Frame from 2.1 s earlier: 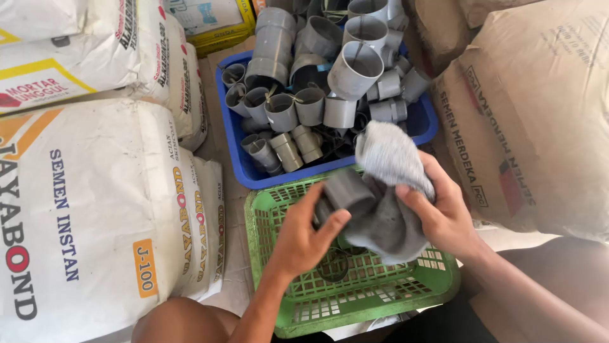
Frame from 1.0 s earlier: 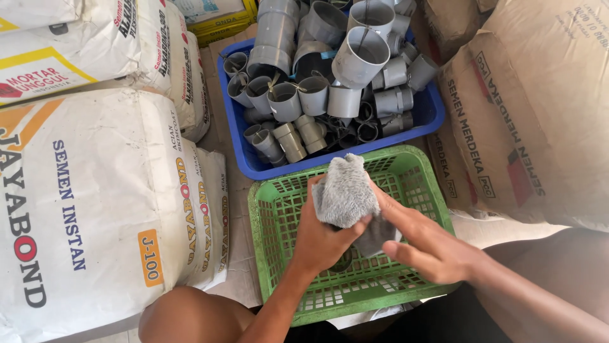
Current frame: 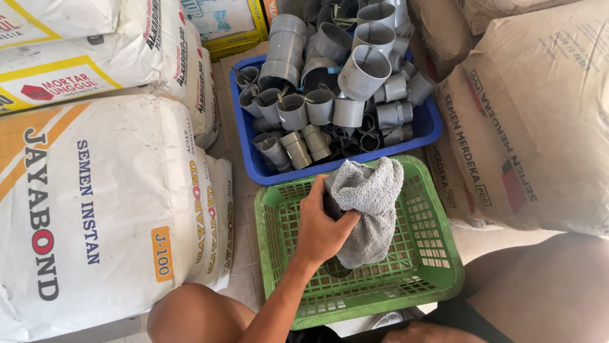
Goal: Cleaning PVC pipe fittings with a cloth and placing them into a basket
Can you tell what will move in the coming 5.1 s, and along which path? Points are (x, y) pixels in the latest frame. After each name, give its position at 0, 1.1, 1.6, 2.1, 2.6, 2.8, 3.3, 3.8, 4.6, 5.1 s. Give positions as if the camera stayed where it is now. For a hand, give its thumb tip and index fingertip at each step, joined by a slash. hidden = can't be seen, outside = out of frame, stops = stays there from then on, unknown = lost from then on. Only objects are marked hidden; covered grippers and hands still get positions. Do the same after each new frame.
gray cleaning cloth: (366, 208) (395, 201) (396, 224) (398, 195) (394, 207) (397, 232) (385, 238) (380, 204) (387, 238) (374, 190)
tied bunch of gray PVC fittings: (331, 202) (347, 191) (356, 197) (368, 202) (360, 199) (363, 199) (359, 199) (354, 220) (376, 217) (370, 227)
left hand: (353, 208)/(347, 189) (357, 197)/(342, 160) (369, 201)/(345, 165) (380, 215)/(354, 172) (371, 209)/(347, 170) (377, 207)/(350, 169) (370, 211)/(347, 175) (380, 228)/(369, 187) (387, 229)/(373, 193) (367, 195)/(356, 165)

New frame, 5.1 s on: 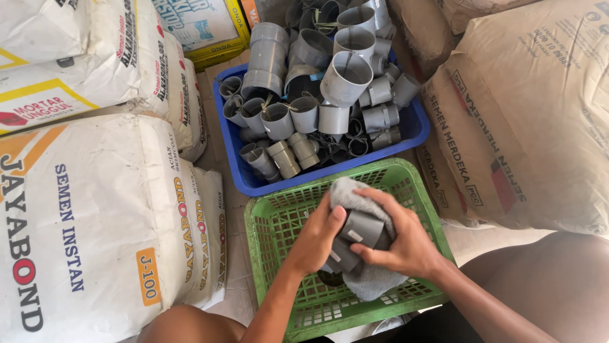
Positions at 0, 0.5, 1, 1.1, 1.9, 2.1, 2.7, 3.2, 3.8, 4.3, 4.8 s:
gray cleaning cloth: (360, 200) (336, 193) (332, 183) (342, 189) (350, 204) (351, 188) (354, 212) (340, 206) (356, 223) (352, 219) (352, 209)
tied bunch of gray PVC fittings: (357, 239) (355, 229) (378, 217) (377, 216) (387, 211) (382, 215) (388, 215) (366, 245) (384, 214) (376, 222) (357, 259)
left hand: (350, 208)/(340, 175) (324, 201)/(333, 187) (321, 200)/(323, 191) (339, 211)/(337, 195) (346, 217)/(351, 224) (356, 227)/(367, 208) (344, 210)/(355, 197) (363, 225)/(353, 208) (361, 235)/(359, 198) (373, 239)/(361, 225) (338, 215)/(354, 193)
right hand: (352, 254)/(358, 191) (349, 238)/(362, 185) (377, 232)/(395, 188) (376, 232)/(393, 187) (386, 220)/(393, 182) (383, 224)/(393, 188) (392, 214)/(395, 181) (363, 245)/(363, 208) (388, 213)/(386, 180) (377, 224)/(371, 189) (360, 263)/(367, 177)

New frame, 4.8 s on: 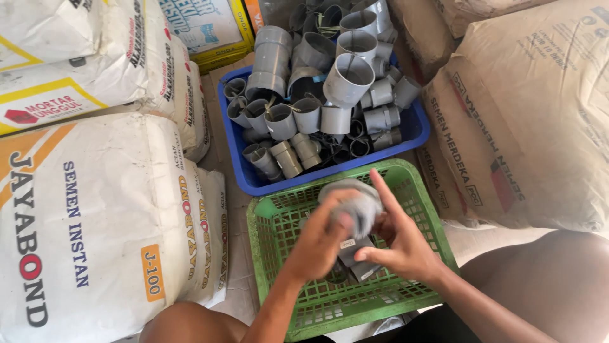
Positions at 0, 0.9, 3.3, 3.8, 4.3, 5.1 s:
gray cleaning cloth: (354, 206) (382, 173) (359, 214) (362, 217) (351, 210) (375, 208)
tied bunch of gray PVC fittings: (359, 255) (354, 203) (325, 197) (329, 198) (313, 193) (337, 204)
left hand: (340, 211)/(356, 191) (366, 214)/(352, 209) (341, 222)/(336, 190) (345, 224)/(339, 188) (333, 214)/(323, 179) (333, 197)/(332, 170)
right hand: (361, 258)/(368, 176) (392, 199)/(392, 167) unknown

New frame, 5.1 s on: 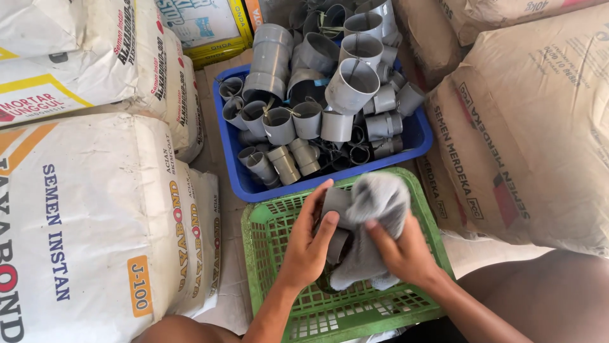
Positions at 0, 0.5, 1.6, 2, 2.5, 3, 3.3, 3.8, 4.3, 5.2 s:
gray cleaning cloth: (373, 224) (345, 236) (359, 212) (368, 230) (366, 240) (381, 266) (361, 240) (390, 211) (323, 240) (340, 225)
tied bunch of gray PVC fittings: (335, 221) (308, 213) (313, 218) (342, 223) (336, 223) (339, 228) (340, 225) (312, 218) (295, 209) (309, 219)
left hand: (332, 215)/(330, 183) (294, 208)/(306, 193) (286, 208)/(302, 196) (342, 223)/(332, 196) (332, 220)/(330, 200) (331, 221)/(337, 204) (340, 224)/(334, 202) (302, 204)/(310, 195) (290, 212)/(296, 211) (291, 215)/(305, 199)
right hand: (372, 221)/(368, 203) (349, 251)/(357, 251) (379, 226)/(377, 178) (347, 240)/(359, 189) (366, 247)/(351, 216) (386, 243)/(372, 223) (354, 244)/(342, 211) (403, 216)/(397, 194) (359, 285)/(328, 243) (352, 262)/(337, 235)

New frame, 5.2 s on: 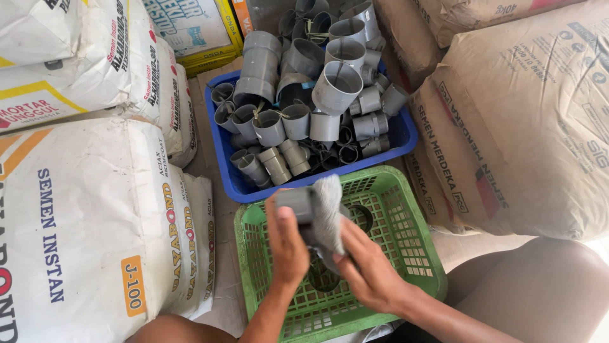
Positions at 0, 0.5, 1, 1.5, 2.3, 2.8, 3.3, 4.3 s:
gray cleaning cloth: (328, 219) (351, 233) (313, 193) (320, 204) (278, 200) (325, 217) (314, 221) (320, 237)
tied bunch of gray PVC fittings: (298, 214) (265, 209) (339, 235) (351, 241) (344, 239) (373, 222) (365, 224) (362, 229)
left hand: (281, 211)/(294, 196) (230, 201)/(259, 187) (332, 232)/(327, 199) (329, 221)/(329, 202) (263, 208)/(259, 193) (330, 233)/(335, 217) (320, 222)/(323, 194) (310, 214)/(316, 227)
right hand: (340, 255)/(325, 229) (380, 196)/(364, 185) (332, 265)/(347, 192) (342, 258)/(354, 201) (332, 260)/(347, 209) (367, 232)/(383, 187) (361, 241)/(374, 191) (367, 239)/(360, 195)

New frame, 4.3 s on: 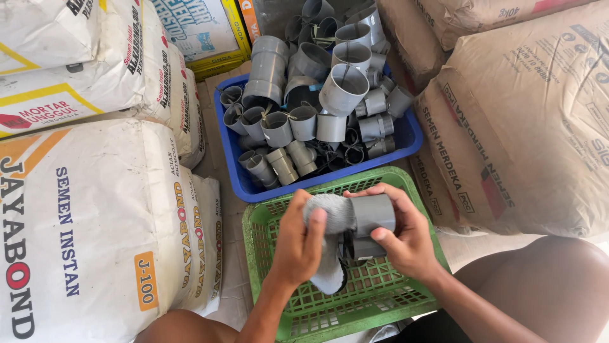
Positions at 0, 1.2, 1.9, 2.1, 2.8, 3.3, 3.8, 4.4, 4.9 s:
gray cleaning cloth: (328, 233) (297, 210) (343, 190) (371, 188) (457, 174) (341, 235) (381, 215) (359, 256) (345, 196)
tied bunch of gray PVC fittings: (369, 226) (361, 242) (364, 228) (358, 231) (328, 221) (307, 208) (317, 214) (295, 209) (324, 227)
left hand: (319, 210)/(324, 224) (277, 189)/(297, 188) (369, 239)/(354, 199) (362, 239)/(352, 200) (325, 230)/(323, 191) (297, 212)/(302, 186) (295, 212)/(319, 186) (270, 205)/(280, 176) (309, 216)/(318, 200)
right hand: (374, 234)/(367, 193) (377, 273)/(357, 216) (397, 214)/(373, 182) (378, 206)/(366, 183) (514, 159)/(526, 137) (348, 254)/(346, 218) (391, 205)/(400, 178) (371, 246)/(345, 228) (346, 262)/(346, 193)

